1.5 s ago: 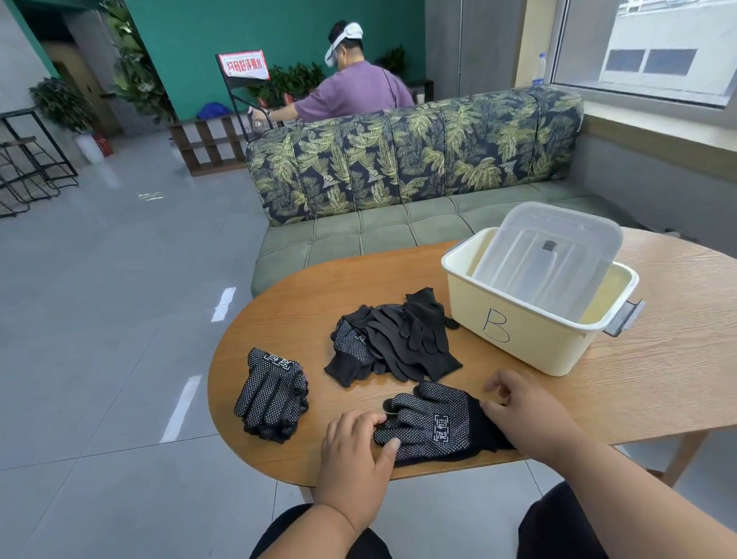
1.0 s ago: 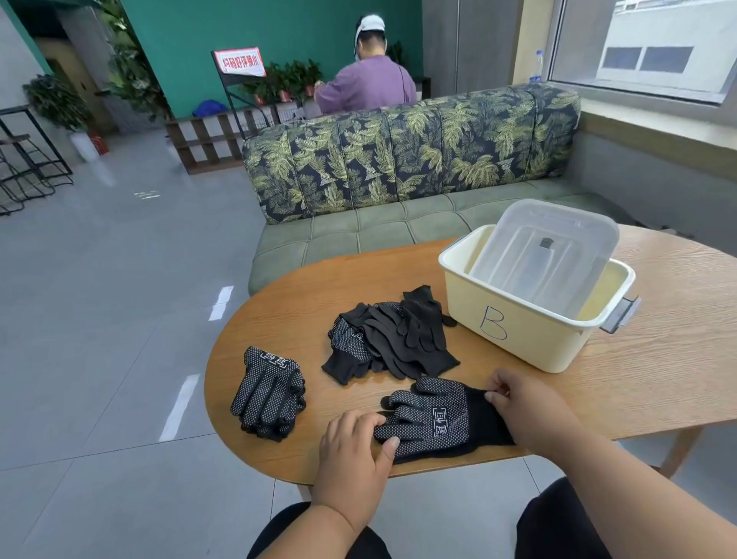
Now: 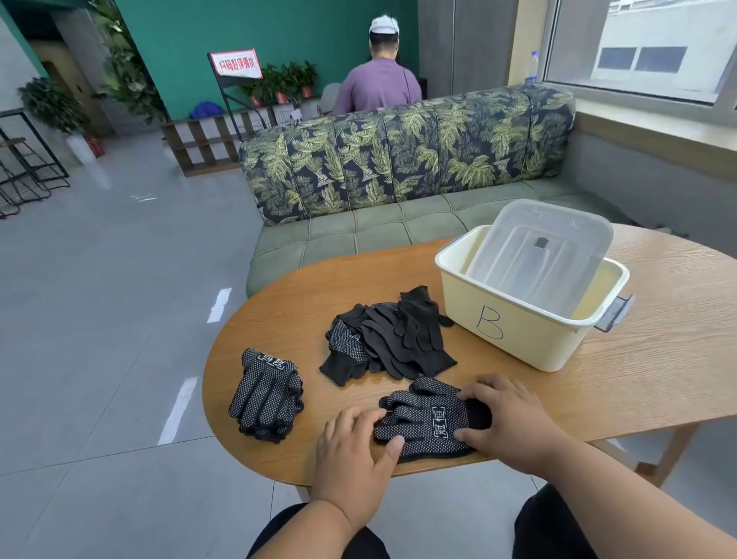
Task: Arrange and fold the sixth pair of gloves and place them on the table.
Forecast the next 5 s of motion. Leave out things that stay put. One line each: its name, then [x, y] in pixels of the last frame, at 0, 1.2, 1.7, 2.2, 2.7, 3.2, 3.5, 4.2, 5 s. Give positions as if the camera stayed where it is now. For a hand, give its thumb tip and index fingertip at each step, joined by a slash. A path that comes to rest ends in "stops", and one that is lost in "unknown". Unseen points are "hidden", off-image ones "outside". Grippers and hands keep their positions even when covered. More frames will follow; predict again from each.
left hand: [396, 433]/[385, 410] [390, 407]/[391, 402] [386, 406]/[387, 408] [374, 400]/[381, 403] [387, 384]/[393, 372] [392, 388]/[386, 395] [393, 390]/[385, 396] [386, 389]/[379, 388] [405, 368]/[401, 369]
right hand: [452, 432]/[456, 394] [441, 419]/[436, 383] [442, 420]/[435, 384] [442, 420]/[436, 384] [441, 421]/[435, 384] [442, 419]/[434, 384] [442, 419]/[433, 383] [449, 421]/[451, 400] [473, 411]/[450, 393]

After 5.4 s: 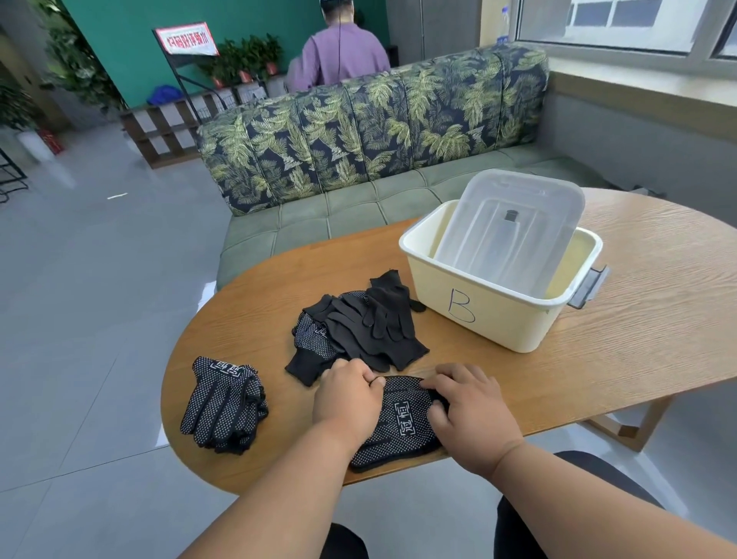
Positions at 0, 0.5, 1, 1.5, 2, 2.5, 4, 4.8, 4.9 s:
left hand: [380, 372]/[373, 379] [383, 374]/[378, 382] [392, 370]/[380, 362] [428, 414]/[422, 399] [427, 420]/[414, 394] [359, 461]/[345, 475] [356, 480]/[373, 449] [390, 414]/[384, 418] [391, 412]/[381, 399]
right hand: [435, 401]/[422, 387] [441, 406]/[415, 395] [442, 402]/[412, 389] [445, 392]/[418, 383] [422, 401]/[423, 384] [421, 409]/[414, 394] [399, 448]/[413, 410] [419, 410]/[416, 411] [423, 406]/[414, 407]

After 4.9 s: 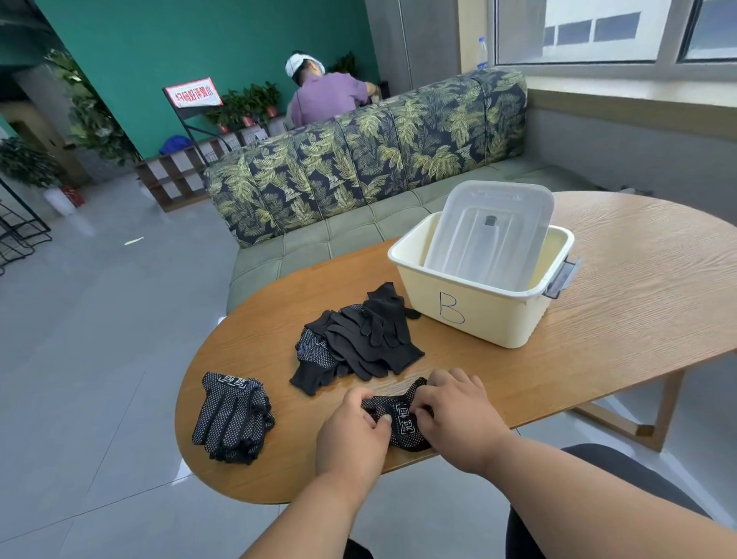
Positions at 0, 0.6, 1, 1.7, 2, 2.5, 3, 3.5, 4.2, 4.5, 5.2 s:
pair of black dotted gloves: [400, 417] [402, 419] [404, 419] [405, 412] [406, 405] [398, 401] [398, 405] [393, 406] stops
left hand: [388, 412]/[377, 399] [390, 413]/[384, 404] [397, 412]/[388, 394] [457, 464]/[422, 416] [429, 428]/[418, 430] [397, 392]/[396, 398] [402, 399]/[395, 401] [372, 404]/[355, 380] [359, 397]/[362, 384] [368, 390]/[365, 383] [408, 445]/[394, 395]
right hand: [417, 403]/[410, 406] [418, 408]/[412, 402] [418, 407]/[404, 398] [435, 402]/[443, 404] [439, 382]/[437, 382] [412, 404]/[405, 370] [409, 402]/[407, 377] [414, 397]/[417, 391] [412, 394]/[411, 374] [407, 393]/[407, 376] [418, 404]/[399, 386]

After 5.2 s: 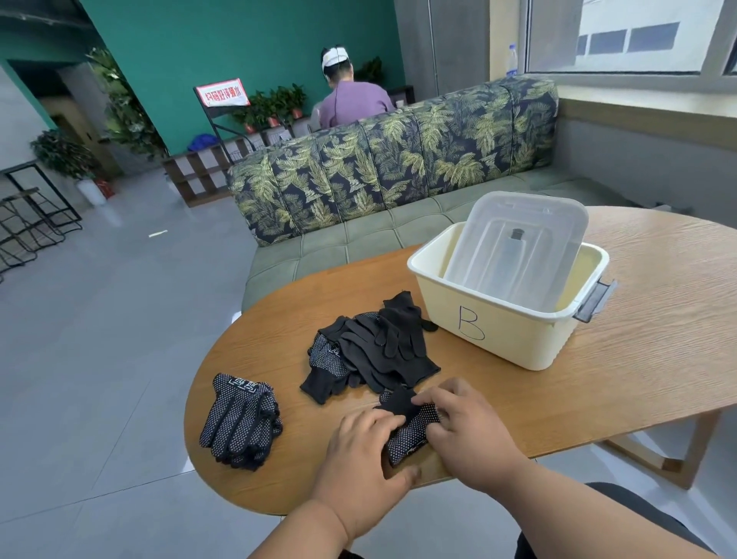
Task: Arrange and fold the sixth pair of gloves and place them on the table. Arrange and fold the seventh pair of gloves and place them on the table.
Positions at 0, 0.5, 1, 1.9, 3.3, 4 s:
pair of black dotted gloves: [405, 424] [428, 417] [478, 390] [487, 386] stops
black glove with dotted palm: [364, 349] [364, 349] [364, 349] [365, 397] [332, 415] [285, 378]
black glove with dotted palm: [408, 362] [408, 362] [408, 362] [408, 362] [408, 362] [383, 436]
left hand: [420, 467]/[408, 412] [387, 398]/[407, 406] [389, 383]/[377, 363] [374, 439]/[379, 439] [303, 396]/[301, 385] [265, 372]/[264, 360]
right hand: [432, 424]/[413, 402] [432, 401]/[438, 404] [486, 383]/[491, 353] [442, 414]/[434, 401] [423, 420]/[403, 383] [425, 487]/[405, 481]

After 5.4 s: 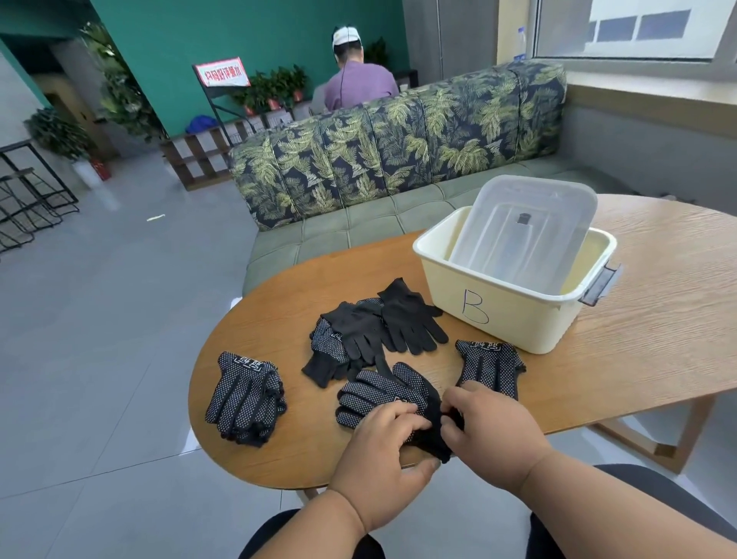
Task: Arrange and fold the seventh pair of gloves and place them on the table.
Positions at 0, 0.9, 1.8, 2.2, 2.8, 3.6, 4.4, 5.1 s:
black glove with dotted palm: [394, 406] [398, 413] [330, 396] [383, 440] [386, 437] [390, 433] stops
black glove with dotted palm: [415, 398] [402, 406] [325, 381] hidden hidden hidden hidden hidden
left hand: [437, 457]/[432, 424] [430, 446]/[427, 435] [290, 407]/[292, 384] [335, 428]/[331, 405] [333, 409]/[337, 415] [333, 424]/[334, 427] [327, 424]/[324, 430] [346, 442]/[341, 440]
right hand: [441, 412]/[440, 407] [430, 403]/[444, 425] [360, 360]/[360, 359] [421, 400]/[422, 385] [433, 408]/[438, 408] [439, 403]/[420, 383] [442, 399]/[426, 385] [441, 402]/[423, 389]

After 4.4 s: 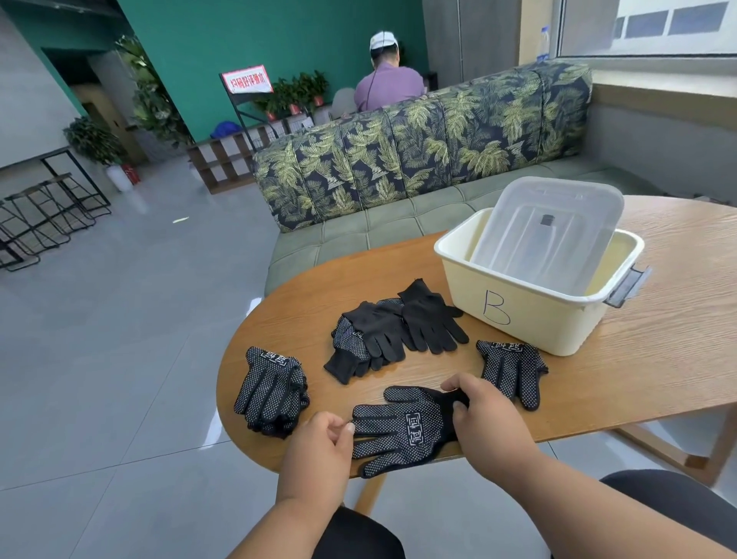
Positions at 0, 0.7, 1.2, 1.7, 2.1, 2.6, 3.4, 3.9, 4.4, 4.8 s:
left hand: [349, 417]/[346, 424] [367, 436]/[362, 434] [394, 485]/[386, 454] [374, 464]/[373, 465] [387, 408]/[386, 415] [397, 381]/[384, 378] [423, 397]/[419, 391] [428, 412]/[433, 400] [389, 450]/[372, 447] [370, 473]/[366, 451]
right hand: [462, 398]/[446, 383] [461, 400]/[443, 387] [461, 397]/[445, 384] [459, 399]/[438, 384] [452, 410]/[431, 387] [457, 415]/[424, 384] [450, 409]/[430, 385] [441, 390]/[428, 390] [433, 401]/[418, 380] [407, 418]/[420, 402]

